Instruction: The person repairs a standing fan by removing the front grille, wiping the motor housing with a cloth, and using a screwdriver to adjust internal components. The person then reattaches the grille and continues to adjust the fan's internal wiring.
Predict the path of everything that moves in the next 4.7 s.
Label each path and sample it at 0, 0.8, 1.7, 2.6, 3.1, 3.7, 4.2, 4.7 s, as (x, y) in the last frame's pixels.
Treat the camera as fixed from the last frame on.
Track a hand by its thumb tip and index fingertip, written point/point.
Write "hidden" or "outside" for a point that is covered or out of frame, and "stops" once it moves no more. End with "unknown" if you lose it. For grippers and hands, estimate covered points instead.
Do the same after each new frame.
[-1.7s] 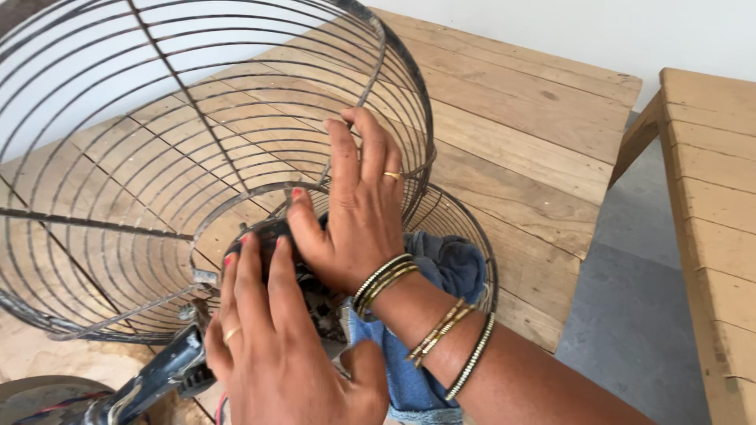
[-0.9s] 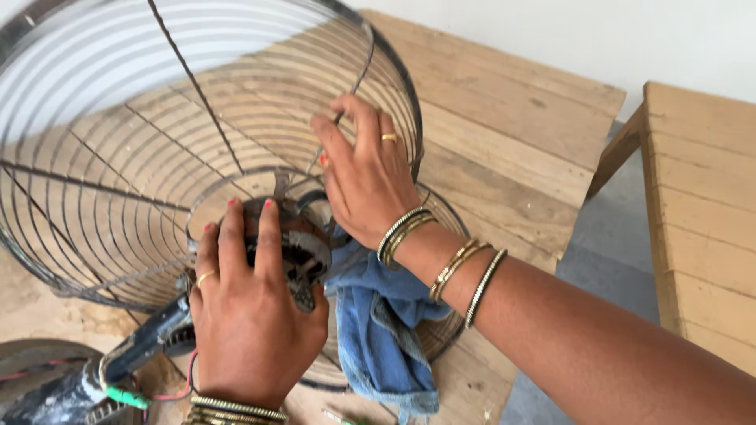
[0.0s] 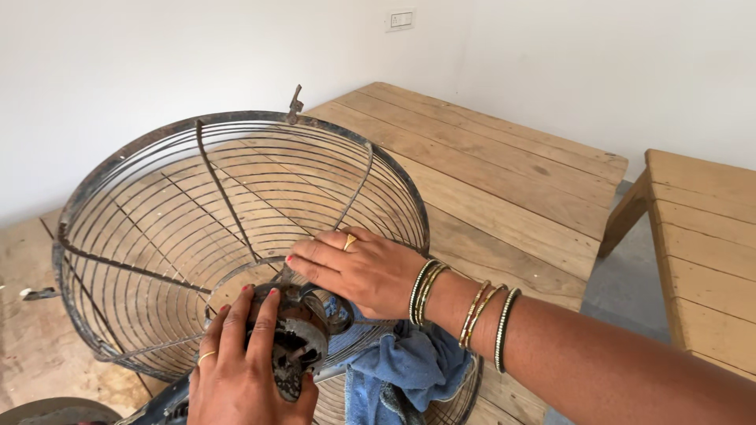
black fan body with motor and stand: (287, 336) (285, 338) (286, 337) (280, 347) (276, 358) (291, 358) (287, 353) (278, 343)
left hand: (305, 380)/(273, 278) (301, 381)/(271, 283) (298, 384)/(273, 285) (287, 391)/(262, 305) (226, 368)/(191, 336) (261, 374)/(249, 336) (250, 360)/(240, 314) (267, 352)/(234, 302)
right hand: (344, 284)/(292, 259) (273, 280)/(255, 225) (271, 291)/(261, 140) (272, 286)/(271, 149) (275, 288)/(273, 141) (277, 283)/(273, 140) (282, 283)/(278, 141) (279, 282)/(279, 141)

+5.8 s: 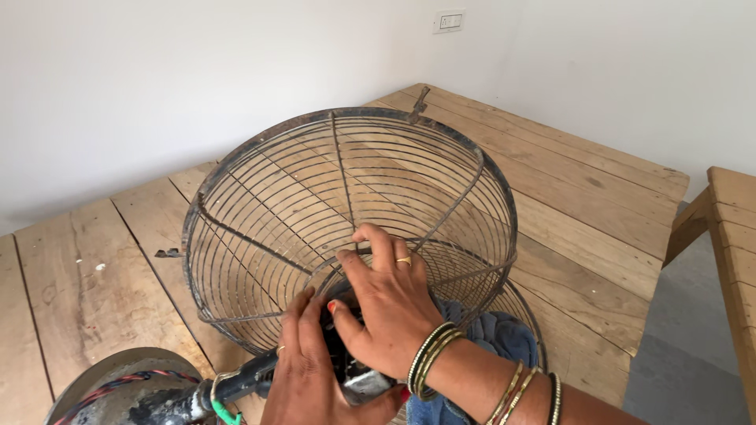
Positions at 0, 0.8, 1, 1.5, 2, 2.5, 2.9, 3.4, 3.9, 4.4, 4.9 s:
wire fan grille with rim clips: (348, 218) (341, 216) (343, 215) (342, 213) (337, 215) (322, 220) (304, 238) (322, 237) (325, 243) (326, 243) (318, 242)
black fan body with motor and stand: (343, 348) (330, 341) (330, 341) (331, 339) (327, 346) (338, 348) (365, 336) (364, 341) (378, 349) (376, 355) (359, 367)
left hand: (398, 392)/(312, 292) (286, 293)/(217, 288) (279, 308)/(237, 310) (273, 339)/(275, 346) (303, 381)/(280, 353) (312, 381)/(292, 370) (343, 394)/(307, 380) (339, 326)/(329, 334) (350, 332)/(329, 338) (348, 335)/(329, 338) (343, 330)/(324, 334)
right hand: (339, 312)/(349, 258) (342, 304)/(348, 253) (345, 300)/(352, 251) (348, 293)/(353, 247) (337, 302)/(342, 254) (345, 309)/(345, 258) (368, 302)/(352, 254) (389, 308)/(373, 259) (407, 336)/(393, 283) (400, 333)/(390, 295) (370, 315)/(379, 292)

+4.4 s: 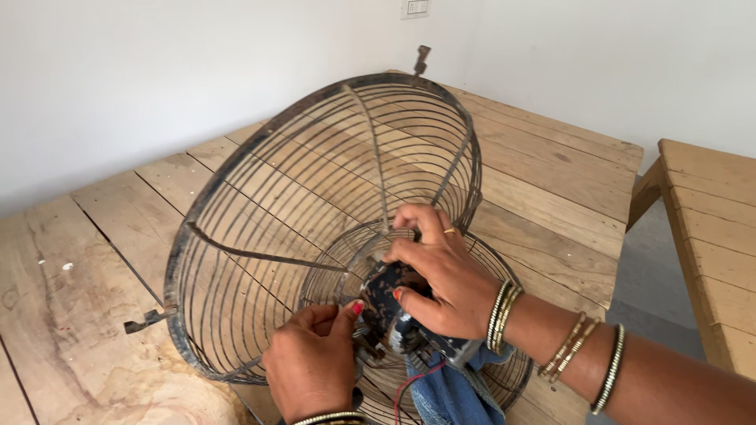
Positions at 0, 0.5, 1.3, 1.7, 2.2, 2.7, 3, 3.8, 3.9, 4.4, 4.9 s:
wire fan grille with rim clips: (325, 218) (316, 219) (313, 219) (312, 218) (309, 217) (309, 218) (304, 218) stops
black fan body with motor and stand: (390, 313) (378, 332) stops
left hand: (351, 308)/(331, 314) (345, 304)/(326, 310) (341, 309)/(322, 309) (321, 320)/(321, 307) (329, 326)/(317, 318) (333, 314)/(329, 308) (334, 313)/(326, 305) (316, 296)/(316, 310) (303, 298)/(318, 305) (341, 311)/(328, 283) (332, 308)/(329, 279)
right hand: (404, 298)/(390, 264) (372, 285)/(380, 262) (343, 290)/(369, 248) (341, 291)/(368, 247) (336, 291)/(363, 246) (334, 286)/(361, 247) (341, 282)/(360, 245) (354, 270)/(356, 244) stops

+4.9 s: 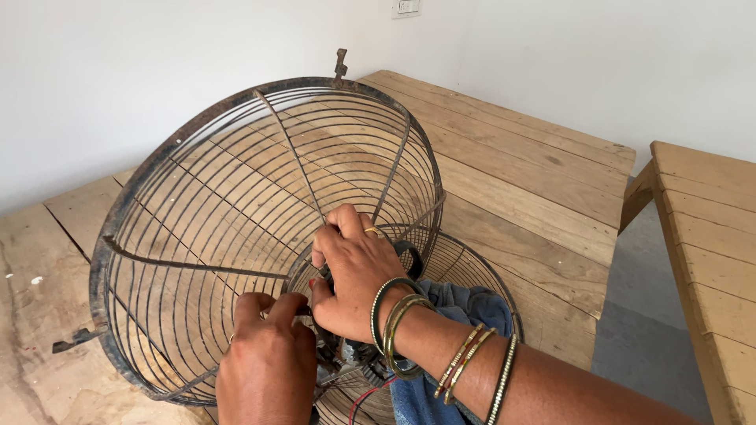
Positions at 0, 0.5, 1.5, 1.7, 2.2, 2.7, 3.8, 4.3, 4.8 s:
wire fan grille with rim clips: (268, 230) (268, 229) (276, 240) (286, 243) (299, 249) (291, 247) (293, 242) (312, 256) (280, 323)
left hand: (300, 329)/(299, 297) (299, 316)/(298, 291) (312, 330)/(315, 313) (320, 338)/(321, 313) (326, 339)/(322, 322) (322, 334)/(318, 325) unknown
right hand: (323, 289)/(325, 261) (323, 292)/(327, 262) (360, 289)/(344, 268) (340, 301)/(352, 264) (338, 283)/(385, 249) (326, 301)/(377, 245) (336, 286)/(371, 233) (327, 284)/(362, 233) (306, 280)/(324, 270)

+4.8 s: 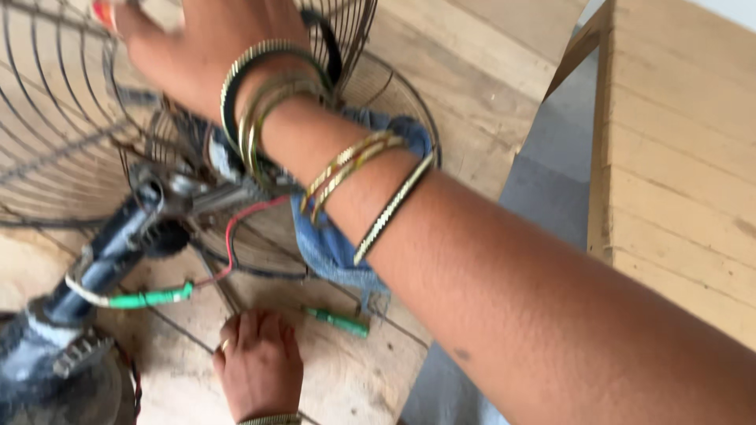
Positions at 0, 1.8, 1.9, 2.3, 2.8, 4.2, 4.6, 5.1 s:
wire fan grille with rim clips: (89, 89) hidden (74, 91) (85, 28) outside outside outside outside
left hand: (288, 331)/(277, 321) (278, 332)/(271, 332) (273, 319)/(267, 321) (234, 288)/(223, 286) (165, 262)/(144, 266) (115, 84)/(109, 60) (132, 66)/(126, 53) (145, 78)/(135, 63)

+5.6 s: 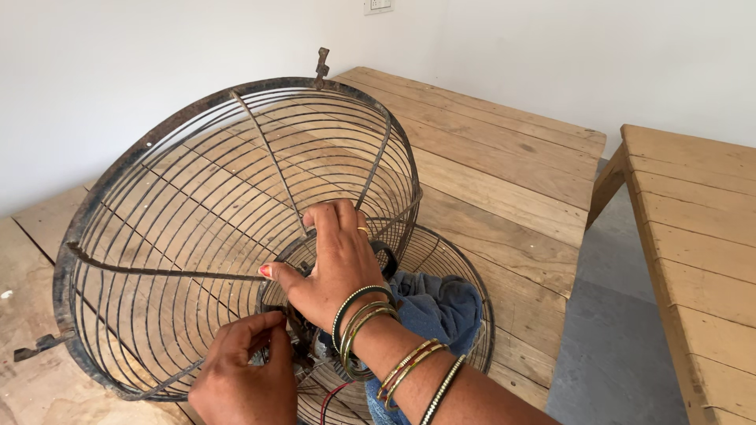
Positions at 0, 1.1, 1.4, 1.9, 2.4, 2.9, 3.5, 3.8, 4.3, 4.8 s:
left hand: (276, 324)/(273, 320) (281, 320)/(273, 317) (276, 315)/(266, 314) (278, 317)/(266, 313) (276, 320)/(261, 318) (275, 319)/(271, 320) (276, 314)/(263, 313) (279, 314)/(272, 310) (270, 330)/(262, 315) (293, 354)/(284, 341)

